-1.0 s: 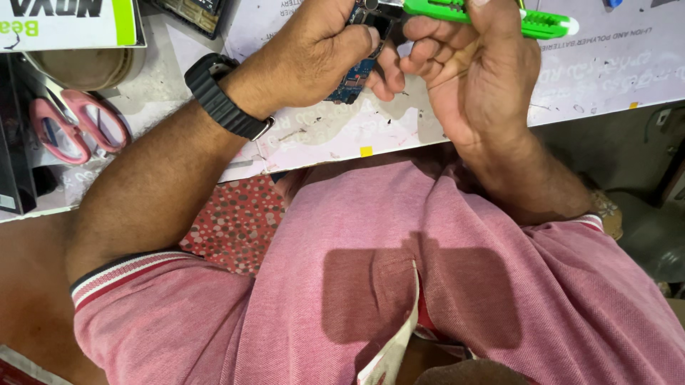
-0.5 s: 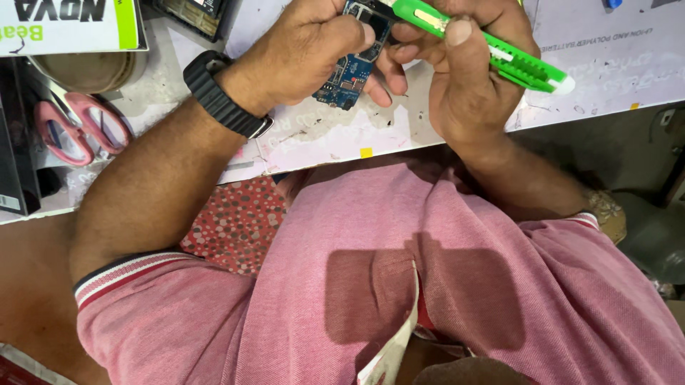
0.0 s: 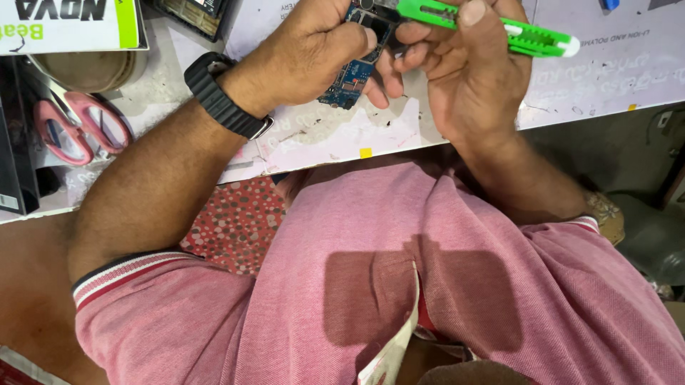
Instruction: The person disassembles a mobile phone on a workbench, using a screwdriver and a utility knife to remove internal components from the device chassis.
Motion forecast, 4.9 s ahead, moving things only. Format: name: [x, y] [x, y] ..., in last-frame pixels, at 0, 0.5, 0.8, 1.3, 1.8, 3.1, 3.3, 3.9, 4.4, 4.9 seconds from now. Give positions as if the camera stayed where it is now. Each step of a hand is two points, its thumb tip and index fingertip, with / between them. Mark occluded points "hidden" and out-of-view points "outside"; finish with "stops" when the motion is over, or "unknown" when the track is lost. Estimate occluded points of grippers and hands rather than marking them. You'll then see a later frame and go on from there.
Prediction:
green utility knife: [487, 28] [483, 17] [488, 29] [486, 45] [490, 24] [478, 27] [476, 35] [468, 51] [465, 58] [472, 32]
left hand: [367, 39]/[402, 34] [366, 36]/[405, 28] [366, 36]/[402, 28] [365, 39]/[403, 26] [367, 39]/[403, 32] [364, 40]/[400, 36] [362, 44]/[400, 40] [362, 42]/[395, 37] [361, 44]/[396, 38] [362, 47]/[396, 50]
right hand: outside outside/[436, 2] [479, 2]/[439, 1] [456, 45]/[447, 10] [475, 18]/[451, 7] [464, 22]/[442, 9] [458, 37]/[443, 9] [441, 50]/[435, 22] [438, 55]/[432, 23] [455, 20]/[432, 5]

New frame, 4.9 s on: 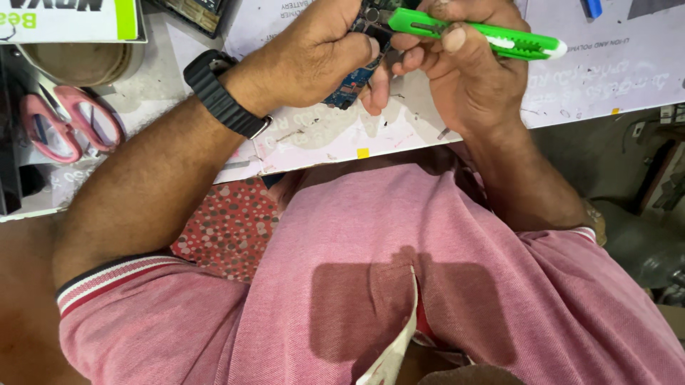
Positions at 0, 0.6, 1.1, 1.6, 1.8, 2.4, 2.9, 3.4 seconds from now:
green utility knife: [476, 35] [473, 49] [471, 58] [475, 55] [479, 48] [469, 60] [494, 40] [484, 62]
left hand: [366, 48]/[399, 52] [366, 49]/[401, 49] [369, 49]/[403, 42] [369, 51]/[403, 45] [371, 49]/[407, 44] [368, 47]/[399, 43] [370, 53]/[405, 40] [369, 54]/[411, 37]
right hand: [460, 23]/[437, 8] [448, 50]/[442, 24] [439, 52]/[435, 22] [447, 45]/[439, 17] [458, 34]/[444, 11] [441, 56]/[439, 26] [482, 19]/[462, 7] [458, 48]/[454, 22]

